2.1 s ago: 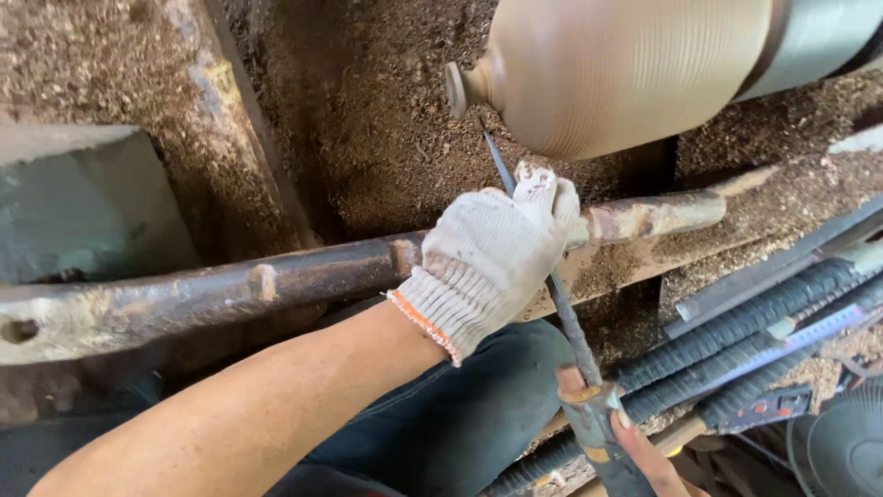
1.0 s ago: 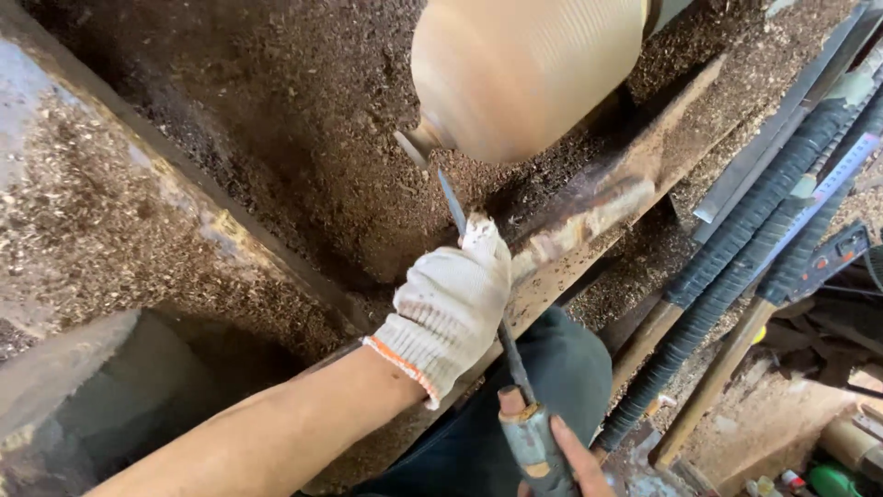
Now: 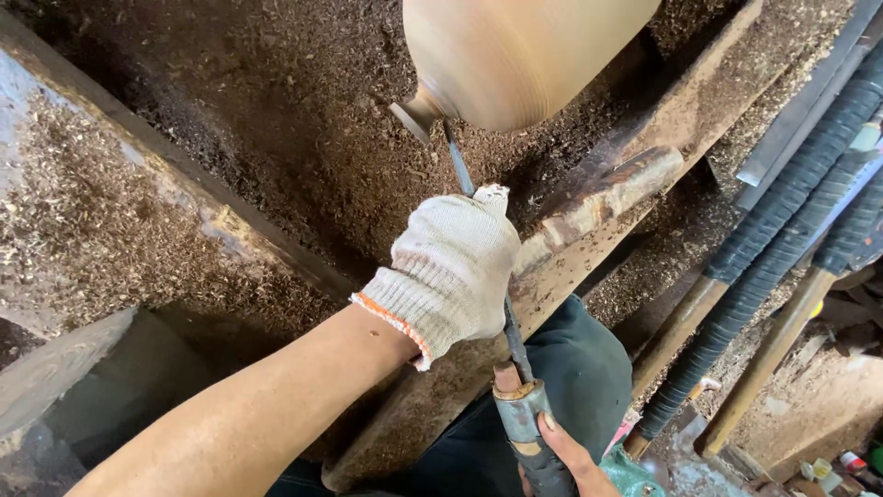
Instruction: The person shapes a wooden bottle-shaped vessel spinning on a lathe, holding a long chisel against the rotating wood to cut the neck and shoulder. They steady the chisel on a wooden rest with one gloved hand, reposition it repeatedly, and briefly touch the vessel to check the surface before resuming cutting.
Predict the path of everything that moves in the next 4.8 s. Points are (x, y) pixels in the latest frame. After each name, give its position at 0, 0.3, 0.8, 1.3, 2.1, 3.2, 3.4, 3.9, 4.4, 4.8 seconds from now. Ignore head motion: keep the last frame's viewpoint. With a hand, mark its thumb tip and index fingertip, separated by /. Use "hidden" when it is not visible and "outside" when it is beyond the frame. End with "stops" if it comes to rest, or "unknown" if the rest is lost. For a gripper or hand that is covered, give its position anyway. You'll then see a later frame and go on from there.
left hand: (484, 297)/(478, 219) (486, 300)/(477, 226) (488, 303)/(474, 253) (493, 303)/(480, 228) (486, 296)/(478, 240) (486, 301)/(480, 250) (485, 299)/(525, 245) (483, 297)/(478, 229) (482, 296)/(479, 244) (482, 297)/(523, 248)

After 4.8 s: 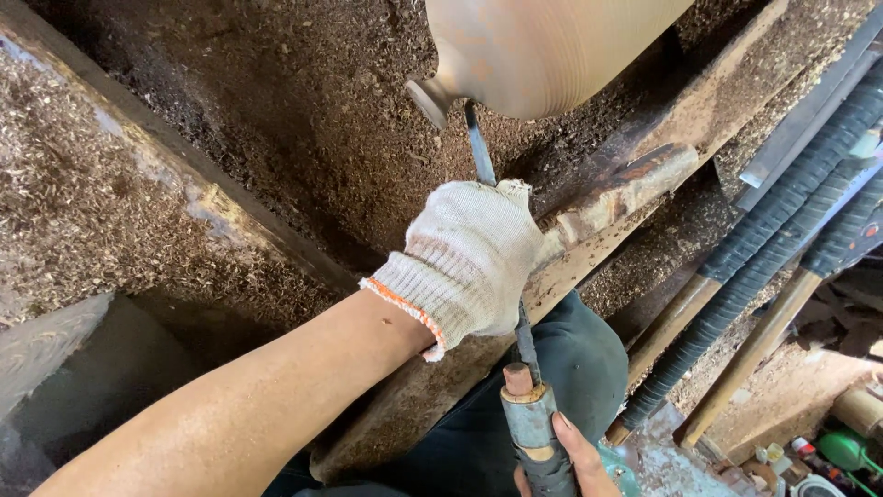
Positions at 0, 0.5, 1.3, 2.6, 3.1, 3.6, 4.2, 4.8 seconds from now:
long metal chisel with a wrapped wooden handle: (524, 337) (524, 334) (527, 334) (518, 351) (520, 354) (532, 339) (528, 342) (524, 359)
left hand: (494, 292)/(538, 242) (491, 297)/(530, 240) (493, 309)/(497, 242) (483, 291)/(538, 239) (495, 295)/(553, 241) (506, 298)/(506, 251) (496, 295)/(511, 258) (491, 302)/(502, 267)
right hand: (558, 411)/(527, 423) (560, 409)/(529, 424) (564, 402)/(530, 415) outside/(547, 444) outside/(542, 443) outside/(556, 416) outside/(553, 424) outside/(552, 450)

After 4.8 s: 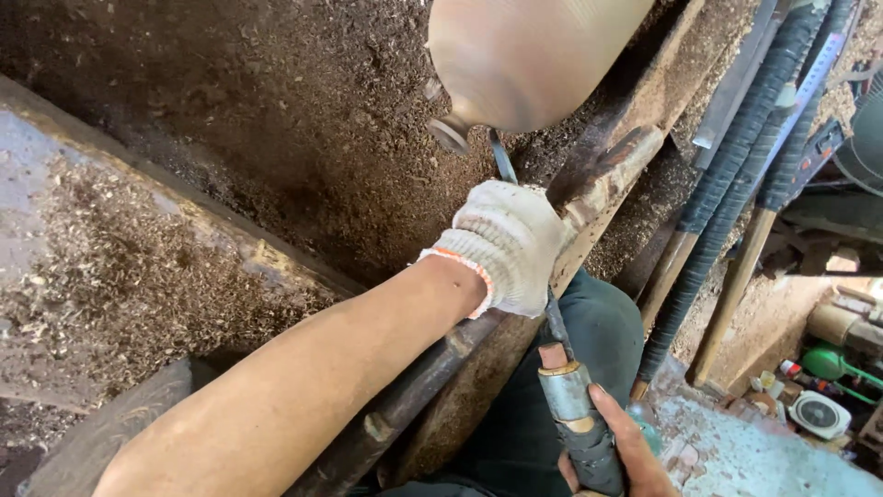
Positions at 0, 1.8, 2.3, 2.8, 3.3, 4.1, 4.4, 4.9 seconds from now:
long metal chisel with a wrapped wooden handle: (556, 324) hidden hidden (524, 304) (537, 315) (533, 312) (535, 313) (546, 311)
left hand: (525, 285)/(522, 253) (508, 218)/(461, 157) (496, 186)/(369, 89) (533, 265)/(569, 212) (536, 272)/(534, 244) (544, 280)/(519, 227) (543, 278)/(524, 227) (540, 281)/(521, 244)

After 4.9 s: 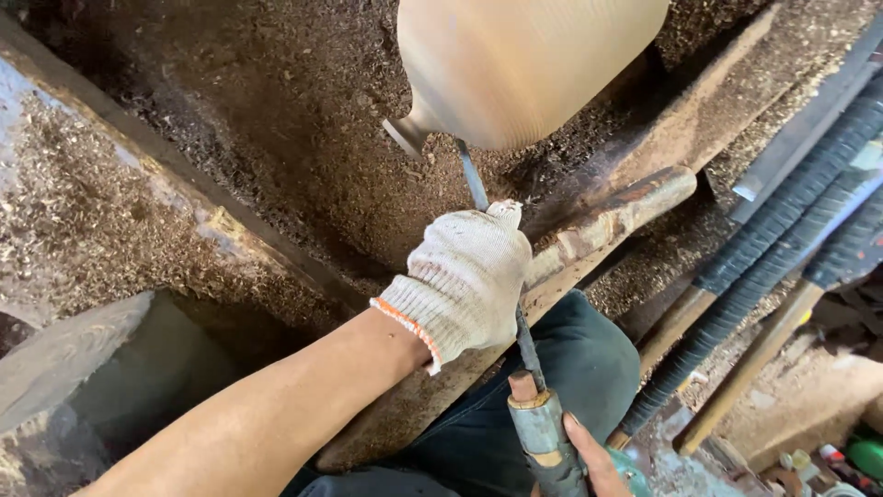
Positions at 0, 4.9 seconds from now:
long metal chisel with a wrapped wooden handle: (527, 345) (545, 323)
left hand: (500, 309)/(490, 263) (501, 288)/(469, 239)

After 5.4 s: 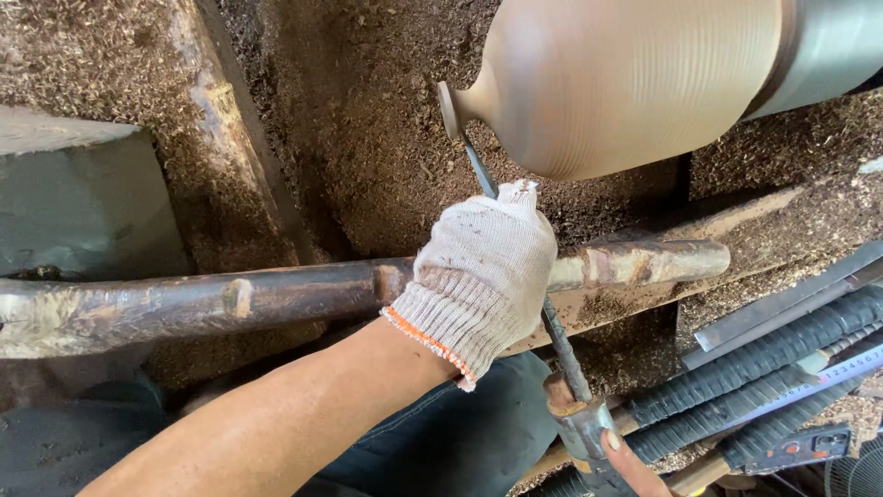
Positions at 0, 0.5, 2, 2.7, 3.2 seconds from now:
long metal chisel with a wrapped wooden handle: (560, 341) (560, 342) (552, 370) (513, 375) (512, 372)
left hand: (520, 281)/(512, 227) (526, 282)/(511, 221) (538, 275)/(600, 236) (509, 304)/(514, 250) (512, 312)/(514, 235)

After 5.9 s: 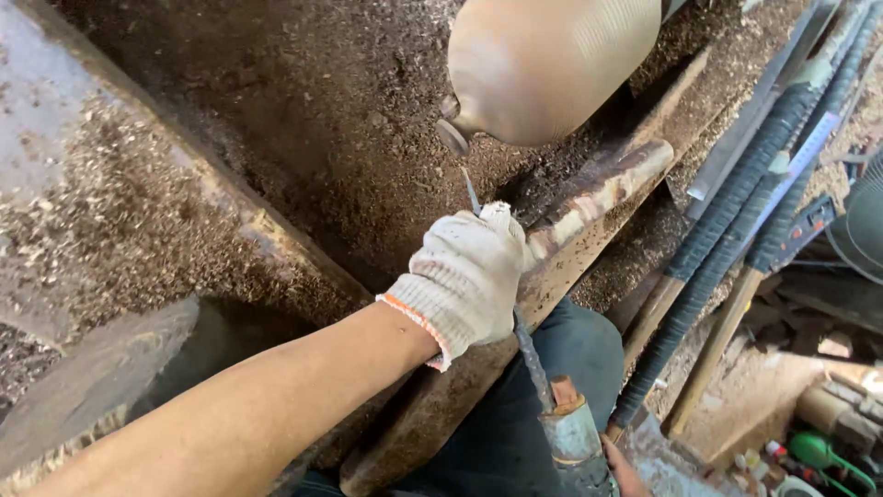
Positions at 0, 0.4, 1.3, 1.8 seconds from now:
left hand: (492, 295)/(494, 250) (507, 294)/(502, 247) (511, 289)/(501, 234) (511, 284)/(501, 228)
right hand: (607, 487)/(598, 465) (602, 443)/(589, 433) (595, 459)/(588, 429) (598, 450)/(589, 431)

